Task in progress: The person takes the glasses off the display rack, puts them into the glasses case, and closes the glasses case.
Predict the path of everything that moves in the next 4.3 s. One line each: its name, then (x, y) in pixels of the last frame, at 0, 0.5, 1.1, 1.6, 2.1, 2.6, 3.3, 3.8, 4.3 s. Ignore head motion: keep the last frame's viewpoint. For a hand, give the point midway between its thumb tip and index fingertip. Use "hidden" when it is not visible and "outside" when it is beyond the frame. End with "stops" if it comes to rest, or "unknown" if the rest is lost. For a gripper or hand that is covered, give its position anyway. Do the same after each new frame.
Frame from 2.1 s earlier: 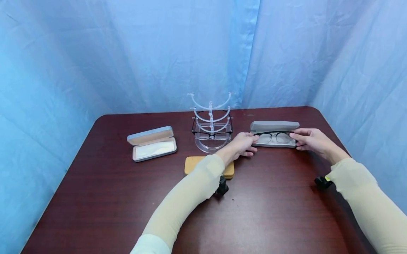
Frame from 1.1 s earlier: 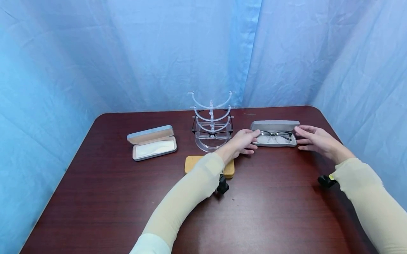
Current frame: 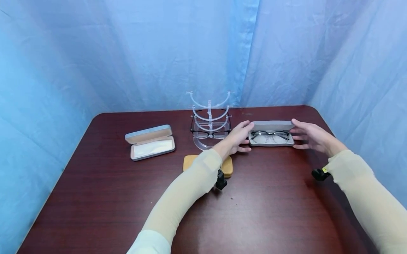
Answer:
left hand: (254, 121) (256, 125) (256, 126) (256, 128) (258, 127) (258, 129) (257, 138) stops
right hand: (295, 121) (295, 122) (296, 123) (295, 124) (294, 125) (293, 126) (287, 134) (288, 134) (292, 129)

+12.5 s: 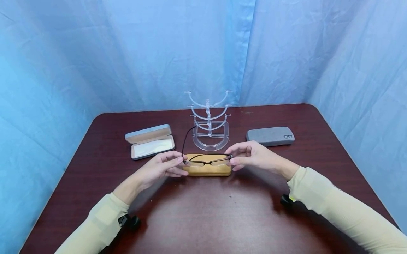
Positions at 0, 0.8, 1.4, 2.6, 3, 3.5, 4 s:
black half-rim rectangular glasses: (207, 163) (209, 158) (209, 152) (201, 156) (203, 151) (202, 151) (189, 141)
left hand: (189, 159) (188, 153) (188, 149) (195, 154) (189, 149) (189, 149) (175, 143)
right hand: (231, 158) (231, 149) (231, 147) (224, 148) (226, 145) (226, 145) (213, 134)

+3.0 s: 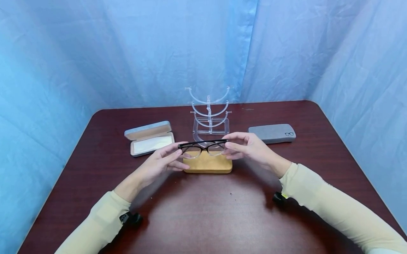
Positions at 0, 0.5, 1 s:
black half-rim rectangular glasses: (203, 149) (203, 148) (190, 139)
left hand: (190, 147) (190, 147) (176, 140)
right hand: (227, 142) (227, 142) (214, 132)

